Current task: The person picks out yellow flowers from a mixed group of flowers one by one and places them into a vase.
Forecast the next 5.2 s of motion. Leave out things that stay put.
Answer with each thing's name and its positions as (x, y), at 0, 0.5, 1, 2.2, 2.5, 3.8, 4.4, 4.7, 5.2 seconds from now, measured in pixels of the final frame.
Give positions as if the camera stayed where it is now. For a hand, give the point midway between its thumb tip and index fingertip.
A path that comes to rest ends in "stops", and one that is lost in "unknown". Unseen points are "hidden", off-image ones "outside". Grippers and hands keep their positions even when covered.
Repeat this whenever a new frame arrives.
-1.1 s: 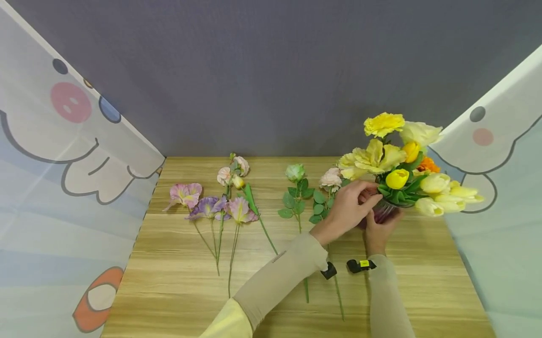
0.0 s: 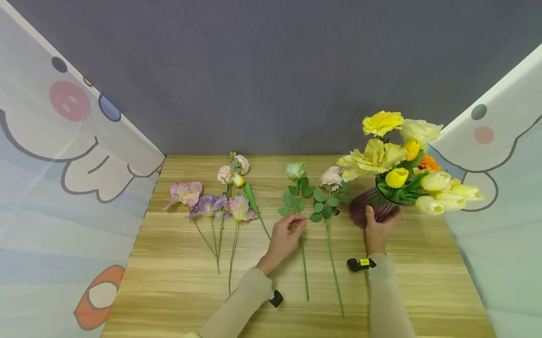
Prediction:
pale yellow tulip: (252, 202) (252, 202) (252, 202) (252, 201) (253, 202) (273, 197) (269, 173) (275, 161) (299, 141)
left hand: (307, 224) (275, 223) (260, 222) (259, 222) (258, 223) (271, 220) (288, 199) (295, 186) (332, 163)

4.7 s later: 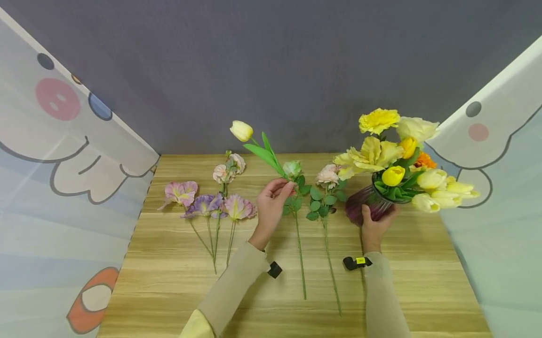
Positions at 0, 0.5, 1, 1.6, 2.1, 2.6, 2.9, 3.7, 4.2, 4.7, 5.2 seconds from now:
pale yellow tulip: (271, 161) (295, 140) (319, 147) (366, 163) (359, 159) (361, 163) (373, 174) (376, 184) (382, 180) stops
left hand: (292, 185) (329, 161) (354, 169) (382, 187) (367, 172) (370, 165) (384, 180) (385, 192) (383, 195) (337, 200) (302, 213)

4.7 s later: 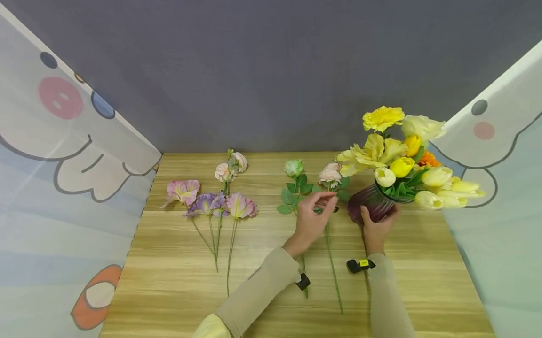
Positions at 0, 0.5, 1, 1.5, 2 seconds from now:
bright yellow tulip: (401, 170) (401, 170) (403, 165) (407, 149) hidden
pale yellow tulip: (385, 179) (385, 179) (388, 175) (393, 159) hidden
purple glass vase with flowers: (372, 202) (372, 201) (373, 198) (377, 186) hidden
left hand: (339, 199) (304, 212) (278, 223) (260, 223) unknown
right hand: (382, 204) (382, 204) (384, 200) (386, 187) unknown

